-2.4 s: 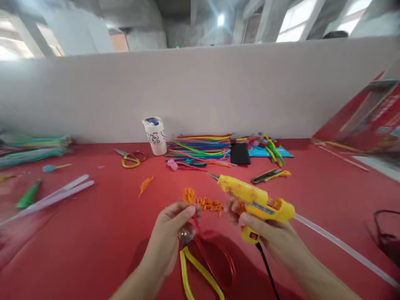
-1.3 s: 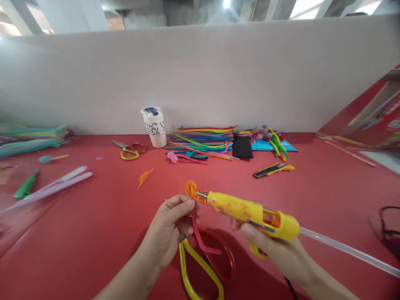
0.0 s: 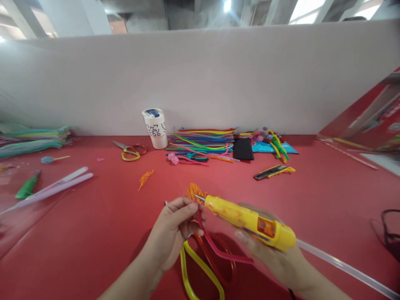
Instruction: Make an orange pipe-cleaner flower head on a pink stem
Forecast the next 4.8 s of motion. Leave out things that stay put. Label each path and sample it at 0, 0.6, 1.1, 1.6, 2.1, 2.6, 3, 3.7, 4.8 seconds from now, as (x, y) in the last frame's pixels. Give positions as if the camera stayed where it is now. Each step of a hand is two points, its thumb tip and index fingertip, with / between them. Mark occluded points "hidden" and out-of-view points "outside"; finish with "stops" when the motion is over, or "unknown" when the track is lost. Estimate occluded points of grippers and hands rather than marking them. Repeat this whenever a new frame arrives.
yellow hot glue gun: (249, 222) (249, 221) (247, 220) (239, 188) (243, 189) stops
orange pipe-cleaner flower on pink stem: (198, 208) (197, 208) (192, 204) (196, 208) (202, 214) (205, 218) (212, 224) (215, 232) (215, 227)
small orange pipe-cleaner petal: hidden hidden hidden hidden hidden (222, 201) (226, 211) (219, 216) (217, 214)
left hand: (199, 205)/(196, 210) (198, 204)/(196, 210) (194, 199)/(193, 206) (198, 203)/(198, 209) (204, 208)/(205, 214) (208, 213)/(208, 219) (216, 221)/(214, 230) (220, 228)/(218, 236) (219, 225)/(219, 232)
right hand: (233, 227)/(243, 239) (234, 229)/(241, 240) (234, 225)/(243, 234) (234, 195)/(239, 201) (223, 207)/(223, 212) (227, 204)/(218, 203) (229, 212)/(230, 214) (225, 217)/(226, 217) (225, 223)/(221, 216)

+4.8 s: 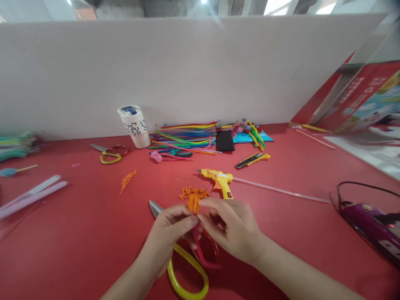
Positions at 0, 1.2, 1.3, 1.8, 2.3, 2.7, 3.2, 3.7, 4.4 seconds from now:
orange pipe-cleaner flower on pink stem: (195, 219) (195, 225) (195, 224) (196, 225) (196, 231) (195, 232) (195, 222) stops
left hand: (199, 216)/(200, 223) (193, 228)/(203, 224) (193, 228)/(204, 225) (197, 231)/(199, 238) (194, 233)/(207, 230) (195, 232)/(205, 226) (198, 223)/(201, 230) (200, 225)/(202, 230) (198, 222)/(199, 228)
right hand: (204, 214)/(200, 208) (210, 236)/(205, 241) (212, 239)/(203, 240) (214, 234)/(204, 233) (215, 235)/(209, 238) (208, 235)/(204, 233) (209, 225)/(204, 223) (205, 221)/(197, 213) (212, 215)/(207, 211)

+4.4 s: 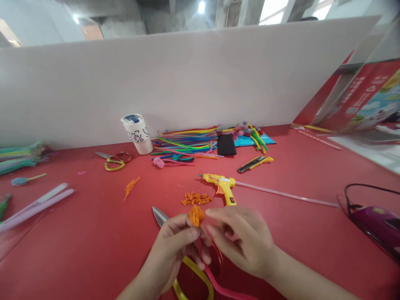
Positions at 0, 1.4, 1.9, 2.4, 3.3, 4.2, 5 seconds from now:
yellow hot glue gun: (223, 185) (217, 201) (226, 206) (220, 221) (227, 210) (210, 214) (209, 215)
orange pipe-cleaner flower on pink stem: (198, 231) (177, 210) (178, 211) (197, 227) (185, 215) (178, 211) (178, 210)
left hand: (200, 229)/(202, 235) (177, 202)/(178, 208) (179, 203)/(178, 211) (199, 221)/(202, 232) (186, 207)/(184, 215) (180, 202)/(179, 211) (179, 202)/(178, 211)
right hand: (215, 222)/(209, 217) (210, 216)/(207, 213) (211, 216)/(213, 211) (206, 216)/(204, 219) (213, 217)/(214, 215) (206, 220)/(204, 219) (206, 220)/(212, 225)

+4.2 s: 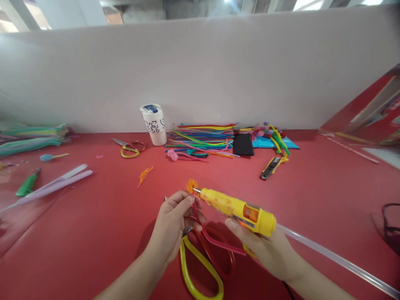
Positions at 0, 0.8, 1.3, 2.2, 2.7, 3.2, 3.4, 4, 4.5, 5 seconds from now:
yellow hot glue gun: (239, 212) (240, 213) (249, 203) (233, 188) (248, 169) stops
orange pipe-cleaner flower on pink stem: (194, 204) (194, 203) (188, 200) (194, 207) (189, 198) (213, 173) (217, 168) (211, 166) (203, 160) (214, 167)
small orange pipe-cleaner petal: hidden hidden hidden hidden hidden (226, 159) (225, 159) (222, 165) (216, 162) (227, 160)
left hand: (196, 196)/(194, 204) (195, 196)/(194, 205) (190, 192)/(189, 199) (198, 197)/(196, 205) (194, 189)/(192, 196) (218, 165)/(213, 175) (223, 162)/(218, 173) (215, 161)/(214, 171) (206, 155)/(204, 164) (216, 162)/(214, 172)
right hand: (224, 218)/(221, 216) (224, 218)/(229, 224) (233, 205)/(232, 214) (235, 192)/(239, 189) (203, 200)/(204, 202) (234, 158)/(225, 161) (240, 158)/(230, 160) (234, 171)/(224, 172) (219, 163)/(221, 166) (233, 161)/(232, 166)

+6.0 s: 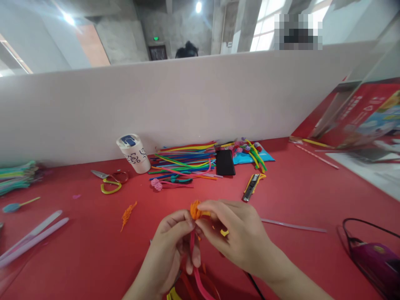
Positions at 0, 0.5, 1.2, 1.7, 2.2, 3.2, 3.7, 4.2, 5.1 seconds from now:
yellow hot glue gun: (222, 228) (222, 228) (222, 228) (222, 228) (222, 228) (216, 216) (215, 212) (232, 226) hidden
orange pipe-cleaner flower on pink stem: (194, 227) (194, 225) (194, 223) (189, 222) (192, 235) (183, 217) (175, 233) (180, 238) (170, 258)
left hand: (194, 220)/(194, 229) (196, 220)/(195, 232) (196, 222)/(196, 234) (195, 224)/(199, 226) (193, 239)/(204, 231) (186, 213)/(180, 221) (176, 227)/(172, 234) (179, 229)/(174, 235) (174, 256)/(180, 252)
right hand: (203, 220)/(200, 214) (203, 221)/(197, 212) (203, 223)/(196, 217) (217, 233)/(208, 234) (209, 241)/(196, 245) (218, 220)/(225, 224) (218, 215)/(216, 216) (224, 239)/(218, 239) unknown

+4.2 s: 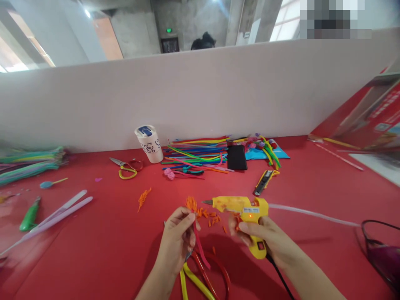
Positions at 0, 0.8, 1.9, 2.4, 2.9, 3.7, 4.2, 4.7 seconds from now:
yellow hot glue gun: (246, 212) hidden (238, 242) (237, 241) (236, 240) (236, 209) (227, 203) (230, 203)
orange pipe-cleaner flower on pink stem: (194, 220) (188, 233) (191, 221) (191, 221) (191, 220) (186, 217) (192, 218) (195, 219)
left hand: (194, 212)/(188, 217) (192, 232)/(196, 229) (193, 220)/(188, 229) (192, 219)/(187, 228) (193, 219)/(188, 227) (186, 209)/(182, 218) (194, 210)/(191, 216) (196, 212)/(194, 217)

